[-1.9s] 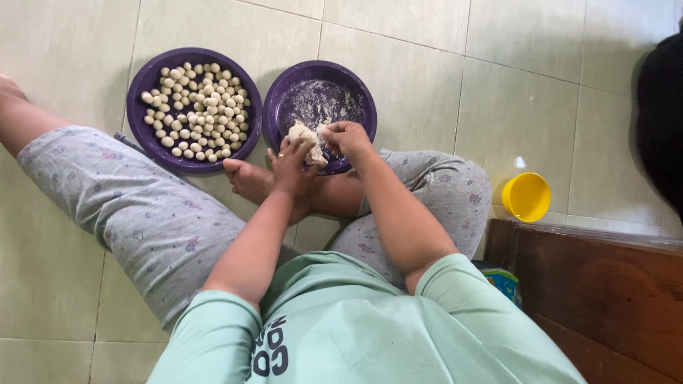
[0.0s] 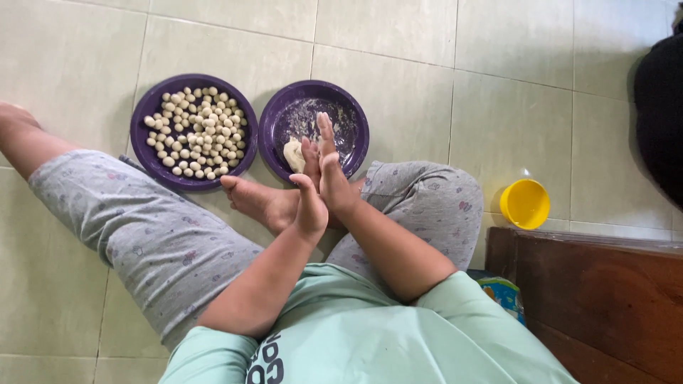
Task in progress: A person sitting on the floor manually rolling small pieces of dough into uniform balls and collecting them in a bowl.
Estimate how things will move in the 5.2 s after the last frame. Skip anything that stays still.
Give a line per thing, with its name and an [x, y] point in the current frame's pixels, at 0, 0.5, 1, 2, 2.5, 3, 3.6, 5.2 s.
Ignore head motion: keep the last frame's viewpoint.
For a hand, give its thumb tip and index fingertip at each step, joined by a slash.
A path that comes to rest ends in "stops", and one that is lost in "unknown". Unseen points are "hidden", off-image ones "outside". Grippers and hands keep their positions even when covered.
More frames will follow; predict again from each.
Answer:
left hand: [302, 170]/[307, 138] [304, 178]/[307, 135] [326, 168]/[316, 136] [302, 177]/[307, 140] unknown
right hand: [334, 150]/[326, 136] [336, 155]/[329, 138] [339, 157]/[332, 136] [340, 164]/[332, 138] [334, 168]/[316, 135] [329, 170]/[313, 141] [323, 166]/[313, 140] [339, 160]/[330, 138]

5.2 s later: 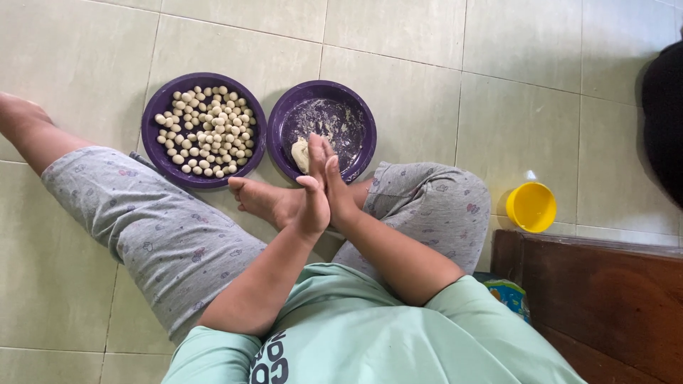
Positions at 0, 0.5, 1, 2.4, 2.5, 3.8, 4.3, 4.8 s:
right hand: [344, 160]/[335, 138] [339, 162]/[330, 132] [343, 157]/[337, 132] [305, 143]/[296, 131] [311, 144]/[304, 133] [313, 166]/[313, 163] [320, 161]/[320, 158] [322, 151]/[319, 151]

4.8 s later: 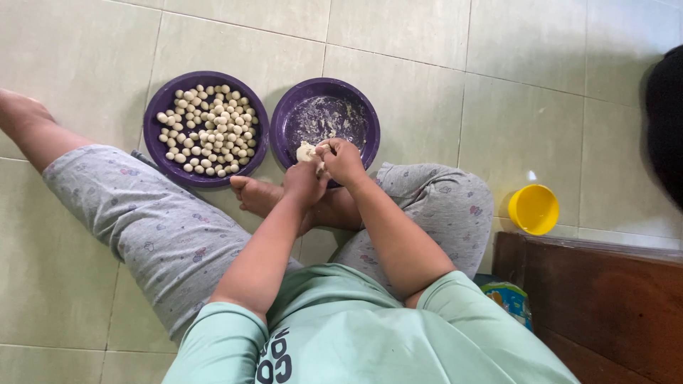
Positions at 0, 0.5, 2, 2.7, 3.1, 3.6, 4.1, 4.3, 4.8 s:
small dough ball: [323, 150] [301, 160] [291, 173] [318, 178] hidden hidden hidden hidden hidden
left hand: [325, 175]/[316, 174] [263, 132]/[293, 125] [237, 137]/[284, 111] [260, 145]/[302, 118] [302, 161]/[320, 132] [333, 163]/[322, 135] [310, 177]/[317, 138] [320, 153]/[308, 121] [310, 166]/[318, 126]
right hand: [320, 149]/[318, 149] [305, 160]/[307, 154] [295, 178]/[297, 172] [331, 140]/[318, 120] [332, 148]/[336, 121] [354, 144]/[339, 117] [362, 138]/[343, 115] [351, 144]/[332, 123] [360, 139]/[336, 123]

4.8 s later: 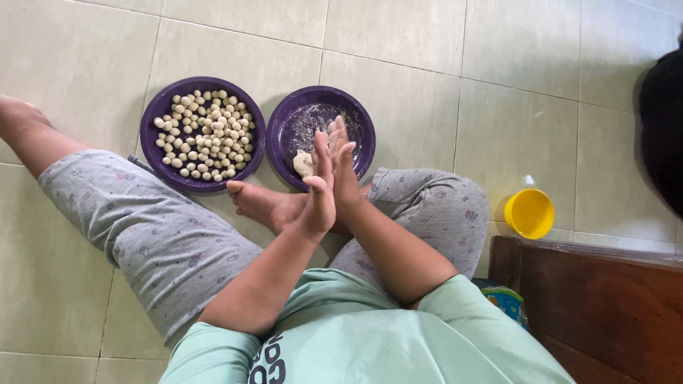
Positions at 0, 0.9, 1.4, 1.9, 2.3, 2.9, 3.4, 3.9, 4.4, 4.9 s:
left hand: [309, 169]/[318, 130] [307, 163]/[308, 128] [279, 160]/[291, 119] [286, 167]/[300, 126] [313, 177]/[321, 139] [294, 182]/[312, 135] [298, 176]/[308, 138] [298, 178]/[309, 138] [308, 180]/[314, 139] [283, 156]/[235, 170]
right hand: [359, 142]/[337, 127] [351, 148]/[325, 140] [343, 150]/[314, 146] [342, 145]/[311, 146] [357, 136]/[323, 141] [349, 143]/[312, 154] [343, 142]/[305, 157] [344, 141]/[303, 158] [344, 144]/[301, 163] [322, 148]/[315, 156]

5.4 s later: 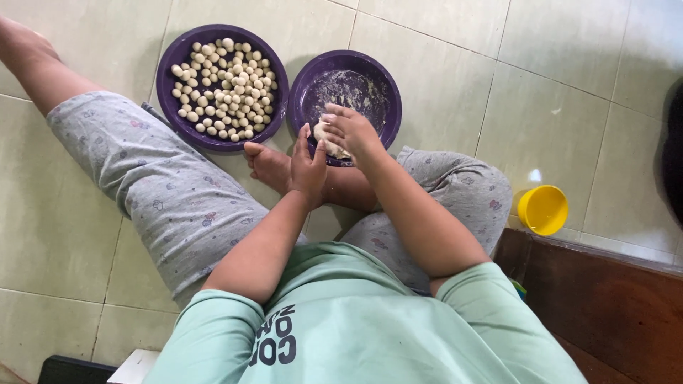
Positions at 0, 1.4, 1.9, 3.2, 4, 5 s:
small dough ball: hidden hidden hidden [344, 131] [314, 142] hidden
left hand: [323, 145]/[305, 125] [336, 161]/[339, 147] [336, 160]/[338, 145] [318, 137]/[315, 114] [262, 101]/[327, 83] [308, 117]/[342, 94]
right hand: [329, 115]/[330, 104] [344, 145]/[350, 152] [344, 141]/[348, 145] [346, 134]/[340, 124] [320, 144]/[324, 139] [344, 136]/[340, 97]

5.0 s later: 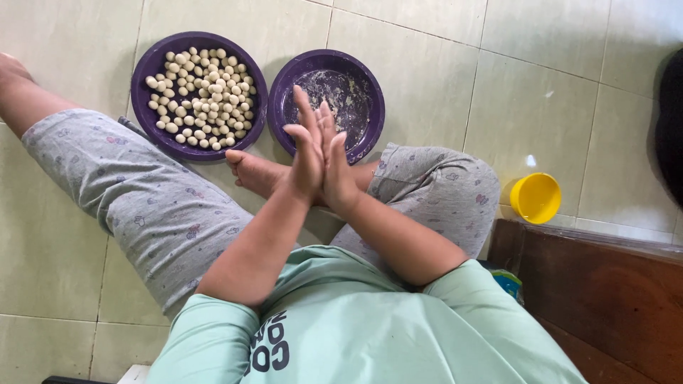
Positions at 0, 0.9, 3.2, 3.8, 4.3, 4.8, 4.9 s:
left hand: [292, 122]/[326, 97] [320, 144]/[315, 107] [283, 144]/[294, 102] [314, 150]/[313, 114] [291, 143]/[297, 104] [288, 146]/[293, 105] [302, 152]/[311, 108]
right hand: [328, 140]/[322, 101] [353, 135]/[335, 101] [355, 144]/[332, 103] [357, 143]/[334, 104] [350, 141]/[329, 104] [345, 142]/[323, 108] [357, 137]/[334, 105]

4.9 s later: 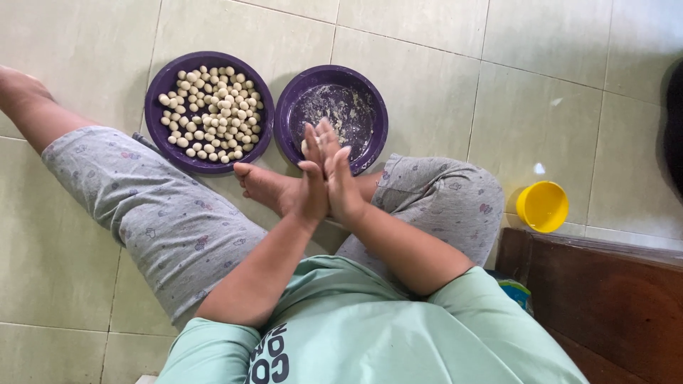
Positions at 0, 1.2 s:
left hand: [302, 162]/[311, 118] [317, 171]/[340, 132]
right hand: [355, 146]/[333, 115] [353, 143]/[340, 134]

